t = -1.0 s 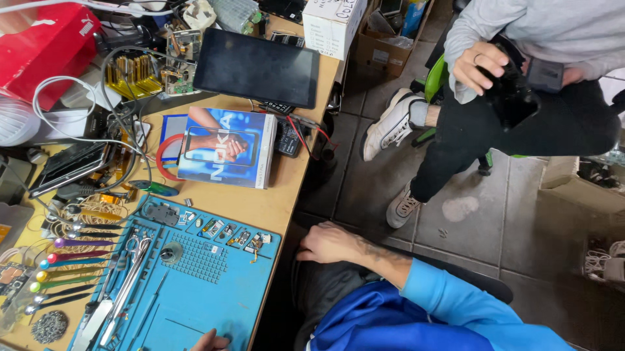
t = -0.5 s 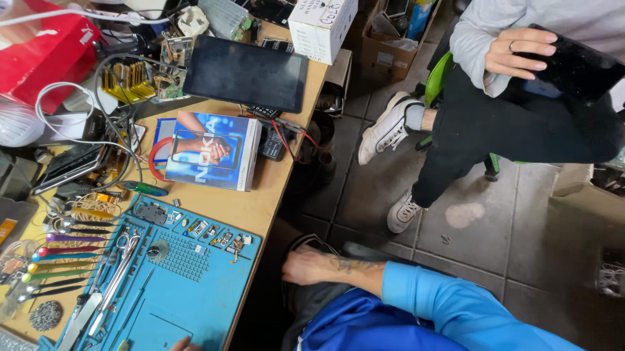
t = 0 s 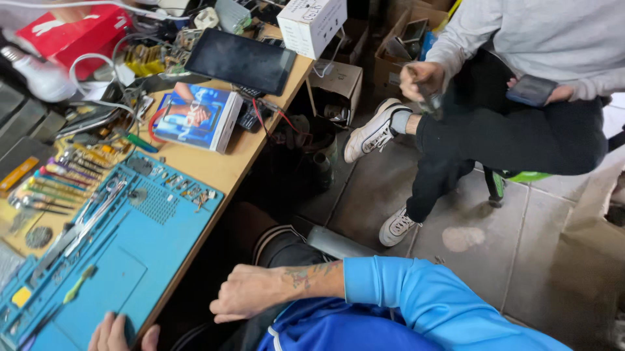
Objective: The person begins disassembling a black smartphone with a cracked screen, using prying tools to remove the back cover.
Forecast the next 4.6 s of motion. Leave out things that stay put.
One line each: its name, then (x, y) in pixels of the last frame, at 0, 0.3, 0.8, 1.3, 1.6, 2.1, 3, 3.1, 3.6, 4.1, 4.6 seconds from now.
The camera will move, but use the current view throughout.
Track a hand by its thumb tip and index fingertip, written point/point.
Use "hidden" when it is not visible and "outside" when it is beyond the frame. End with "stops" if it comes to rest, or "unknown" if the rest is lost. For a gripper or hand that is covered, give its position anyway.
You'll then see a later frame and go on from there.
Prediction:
black smartphone with cracked screen: (426, 93) (426, 93) (426, 93) (426, 93) (338, 119) (485, 83) outside outside (481, 143) (262, 299) (261, 319)
right hand: (220, 321)/(232, 307) (274, 256)/(298, 251) (325, 191)/(351, 203) (372, 136)/(372, 153) (355, 140)/(342, 138) (476, 120)/(499, 96) (621, 125)/outside outside (542, 205)/(518, 199) outside outside

